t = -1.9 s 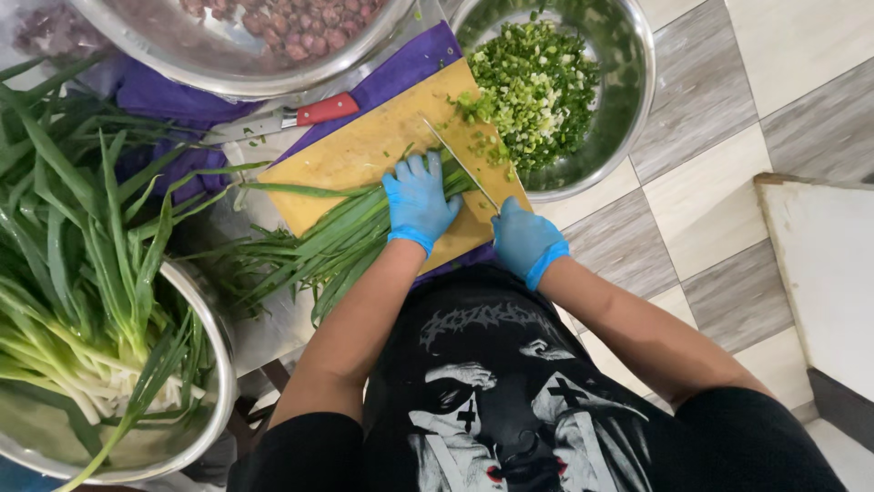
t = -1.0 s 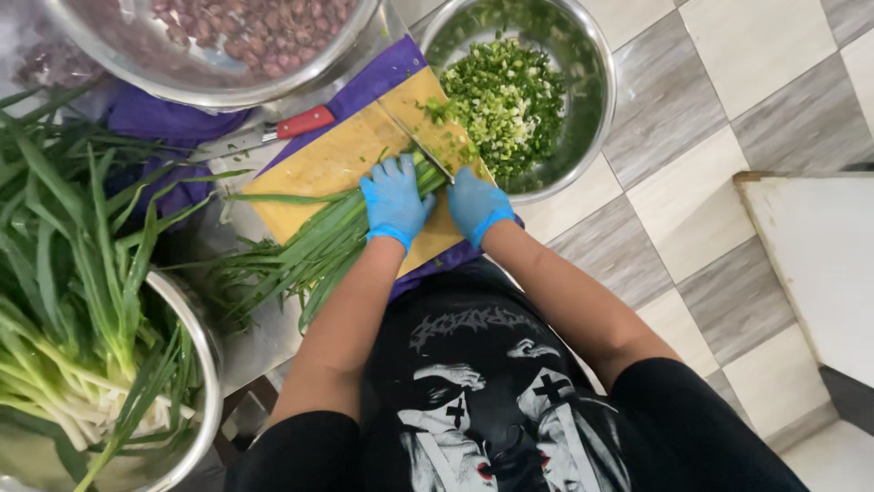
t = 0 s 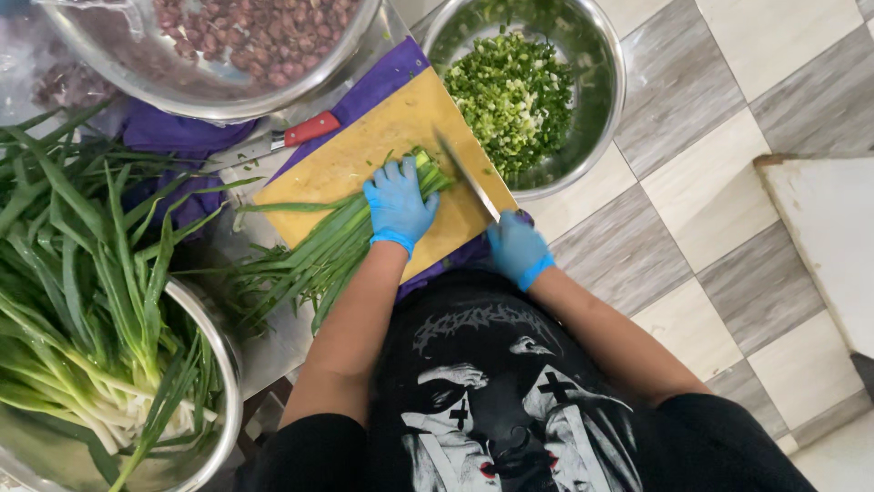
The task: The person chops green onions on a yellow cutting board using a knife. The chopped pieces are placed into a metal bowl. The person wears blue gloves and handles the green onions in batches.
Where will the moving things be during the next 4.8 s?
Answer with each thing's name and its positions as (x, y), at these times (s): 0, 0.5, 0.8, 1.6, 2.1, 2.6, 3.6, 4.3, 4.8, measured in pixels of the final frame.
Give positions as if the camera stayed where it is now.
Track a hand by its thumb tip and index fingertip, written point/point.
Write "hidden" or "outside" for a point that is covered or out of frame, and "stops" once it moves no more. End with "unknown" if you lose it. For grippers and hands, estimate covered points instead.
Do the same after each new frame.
chopping knife with steel blade: (472, 183) (475, 176) (471, 178) (476, 146) (452, 171) (452, 157) (465, 173) (442, 137) (447, 162)
bunch of green onions: (339, 235) (349, 223) (348, 223) (347, 220) stops
left hand: (434, 197)/(407, 159) (453, 186)/(426, 140) (450, 186)/(423, 146) (447, 180)/(425, 142) (446, 185)/(420, 145) stops
right hand: (490, 225)/(501, 218) (493, 215)/(507, 212) (488, 212)/(502, 209) (490, 188)/(504, 186) (481, 209)/(492, 207) (483, 200)/(492, 196) (486, 213)/(504, 210) (474, 179)/(486, 176) (476, 201)/(489, 200)

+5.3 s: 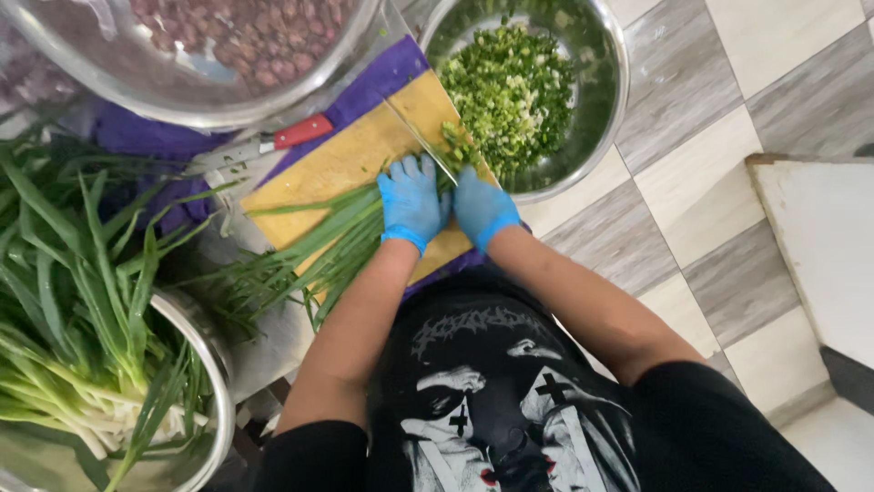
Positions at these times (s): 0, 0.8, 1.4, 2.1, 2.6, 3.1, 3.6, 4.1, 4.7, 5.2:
chopping knife with steel blade: (430, 150) (465, 171) (476, 178) (490, 176) (489, 179) (485, 185) (484, 183) (479, 175) (484, 191) (472, 185)
left hand: (446, 197)/(423, 156) (457, 219)/(407, 147) (464, 203)/(422, 137) (419, 214)/(417, 204) (416, 230)/(417, 220) (448, 174)/(438, 165) (449, 175)/(444, 169) (460, 219)/(421, 152) (455, 206)/(436, 155) (461, 203)/(436, 162)
right hand: (465, 192)/(469, 186) (489, 213)/(506, 211) (494, 222)/(508, 218) (505, 216)/(521, 215) (503, 223)/(517, 220) (501, 224)/(514, 220) (501, 224)/(513, 219) (497, 217)/(509, 214) (501, 234)/(513, 227) (495, 228)/(509, 224)

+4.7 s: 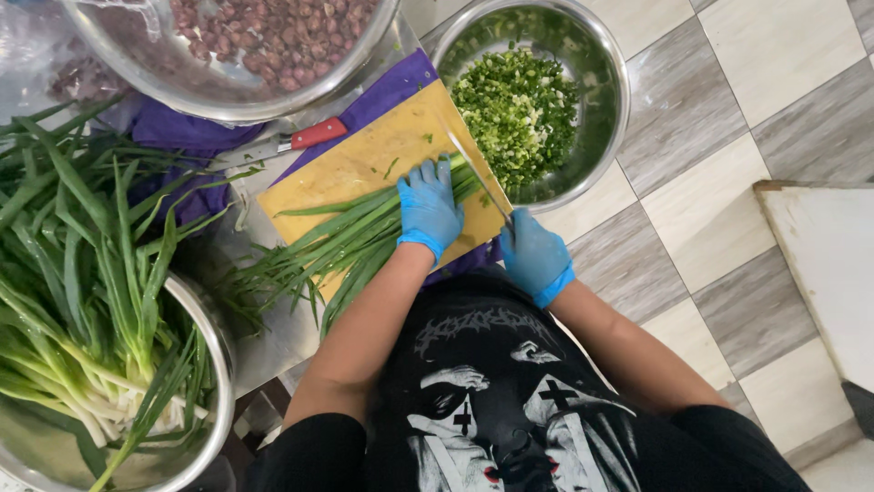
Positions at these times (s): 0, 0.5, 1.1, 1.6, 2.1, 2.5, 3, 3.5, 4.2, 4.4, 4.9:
chopping knife with steel blade: (486, 189) (475, 186) (476, 164) (472, 184) (452, 150) (486, 158) (465, 170) (471, 166) (470, 182) (460, 170) (492, 155)
right hand: (502, 231)/(514, 225) (497, 228)/(511, 225) (493, 202)/(504, 197) (505, 231)/(514, 224) (486, 192)/(492, 184) (500, 202)/(518, 199) (487, 211)/(501, 209) (500, 211)/(514, 207) (493, 224)/(508, 221) (487, 212)/(500, 210) (509, 194)/(523, 193)

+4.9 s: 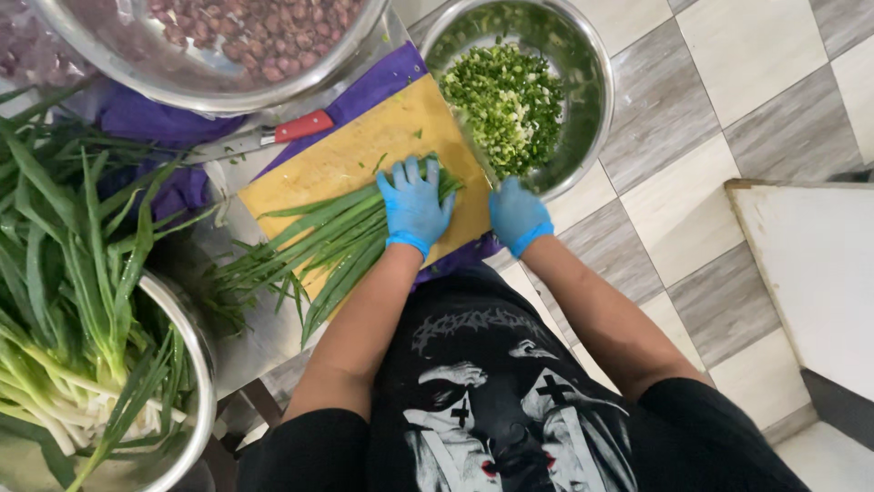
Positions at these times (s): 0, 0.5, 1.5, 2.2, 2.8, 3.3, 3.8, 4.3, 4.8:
chopping knife with steel blade: (478, 154) (455, 183) (446, 184) (421, 155) (445, 186) (422, 160) (442, 179) stops
left hand: (452, 197)/(430, 158) (449, 201)/(420, 161) (447, 199)/(415, 159) (444, 199)/(421, 163) (446, 203)/(411, 163) (442, 204)/(416, 166) (444, 199)/(411, 162) stops
right hand: (495, 193)/(508, 192) (478, 226)/(494, 222) (472, 226)/(486, 223) (456, 195)/(463, 192) (473, 227)/(487, 225) (463, 200)/(468, 198) (471, 222)/(487, 219) (466, 214)/(478, 212) (463, 218)/(481, 215)

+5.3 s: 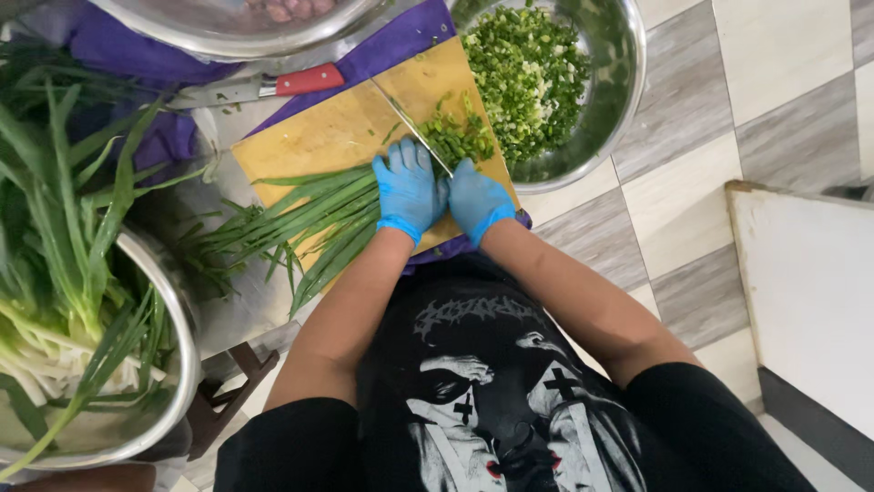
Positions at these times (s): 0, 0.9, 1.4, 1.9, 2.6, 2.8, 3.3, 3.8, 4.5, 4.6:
chopping knife with steel blade: (421, 138) (419, 137) (448, 166) (422, 142) (454, 166) (452, 161) (450, 176) (448, 175) (420, 142) (443, 164)
left hand: (445, 183)/(417, 144) (443, 181)/(416, 143) (444, 178)/(405, 142) (441, 180)/(405, 143) (418, 191)/(367, 144) (441, 213)/(393, 143) (442, 194)/(402, 145) (444, 191)/(409, 152) stops
right hand: (455, 180)/(467, 178) (449, 175)/(463, 173) (475, 212)/(492, 207) (452, 185)/(465, 185) (479, 209)/(495, 206) (480, 207)/(496, 204) (479, 220)/(494, 217) (478, 219)/(493, 217) (453, 192)/(468, 189) (469, 201)/(484, 197)

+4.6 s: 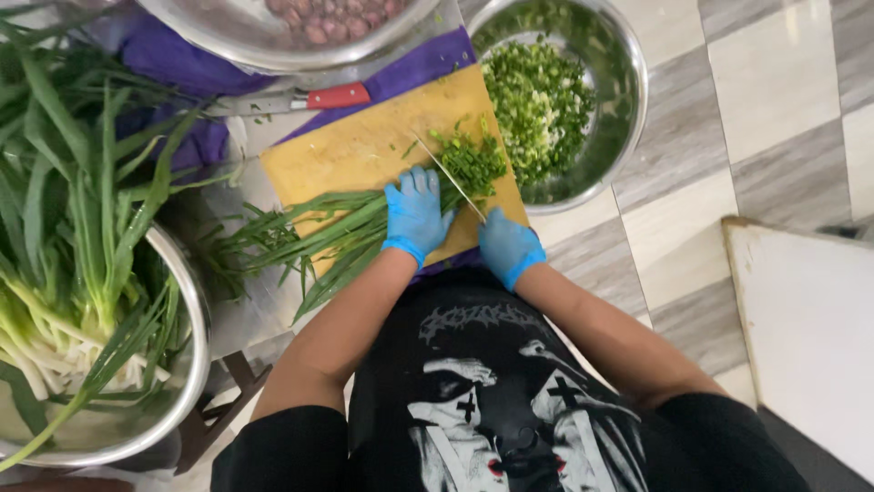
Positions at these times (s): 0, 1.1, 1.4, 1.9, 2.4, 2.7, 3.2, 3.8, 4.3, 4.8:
chopping knife with steel blade: (456, 184) (495, 184) (490, 182) (464, 147) (478, 176) (456, 141) (478, 175) (452, 145) (476, 183) (464, 156)
bunch of green onions: (344, 231) (365, 199) (365, 201) (361, 204) (360, 204) stops
left hand: (451, 213)/(427, 170) (476, 191)/(455, 146) (476, 191)/(456, 150) (473, 193)/(458, 148) (472, 198)/(450, 148) (470, 192)/(454, 149) (475, 190)/(448, 147) (473, 190)/(451, 149) (469, 195)/(444, 153) (468, 193)/(441, 149)
right hand: (480, 221)/(494, 218) (507, 229)/(525, 230) (507, 228)/(523, 230) (487, 194)/(500, 193) (497, 225)/(513, 223) (482, 186)/(493, 183) (501, 224)/(519, 221) (481, 189)/(491, 184) (499, 231)/(515, 228) (487, 203)/(502, 198)

